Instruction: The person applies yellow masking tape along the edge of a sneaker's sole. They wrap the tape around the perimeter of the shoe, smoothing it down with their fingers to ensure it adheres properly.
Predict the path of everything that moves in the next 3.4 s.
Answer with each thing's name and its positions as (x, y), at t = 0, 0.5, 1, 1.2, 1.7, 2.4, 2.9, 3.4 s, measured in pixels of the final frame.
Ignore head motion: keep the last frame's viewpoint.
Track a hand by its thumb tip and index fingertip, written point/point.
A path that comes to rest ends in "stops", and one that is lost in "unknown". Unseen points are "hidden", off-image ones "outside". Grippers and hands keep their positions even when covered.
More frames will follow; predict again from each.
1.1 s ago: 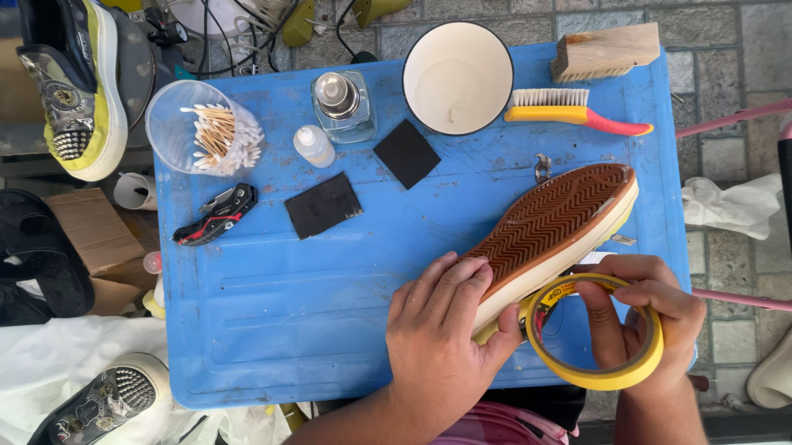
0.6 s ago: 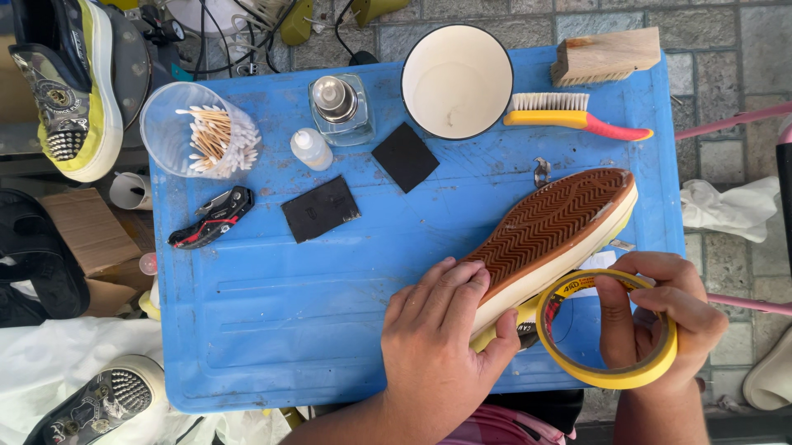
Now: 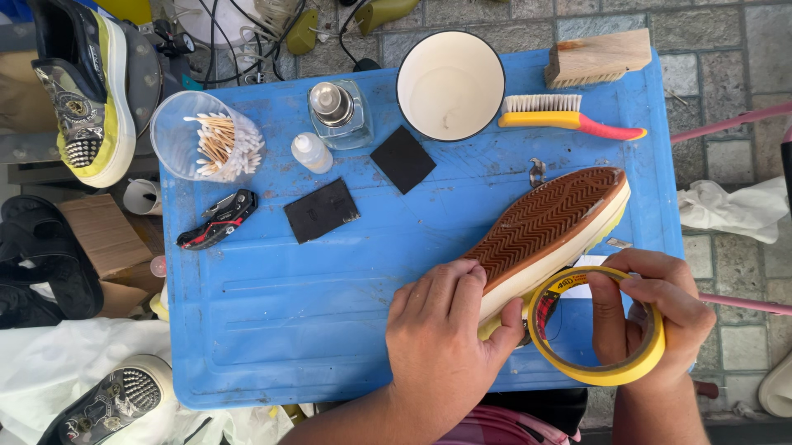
yellow masking tape roll: (596, 325) (592, 323) (583, 322) (585, 321) (588, 330) (613, 308) (608, 308) (605, 313)
left hand: (509, 303)/(480, 274) (513, 298)/(481, 280) (497, 300)/(499, 254) (509, 299)/(500, 255) (519, 293)/(503, 258) (515, 291)/(498, 259) (513, 290)/(499, 259) (528, 288)/(501, 261)
right hand: (591, 271)/(647, 287) (585, 270)/(641, 277) (563, 277)/(632, 282) (566, 277)/(631, 280) (569, 284)/(628, 274) (611, 260)/(665, 274) (610, 261)/(662, 278) (576, 267)/(665, 264)

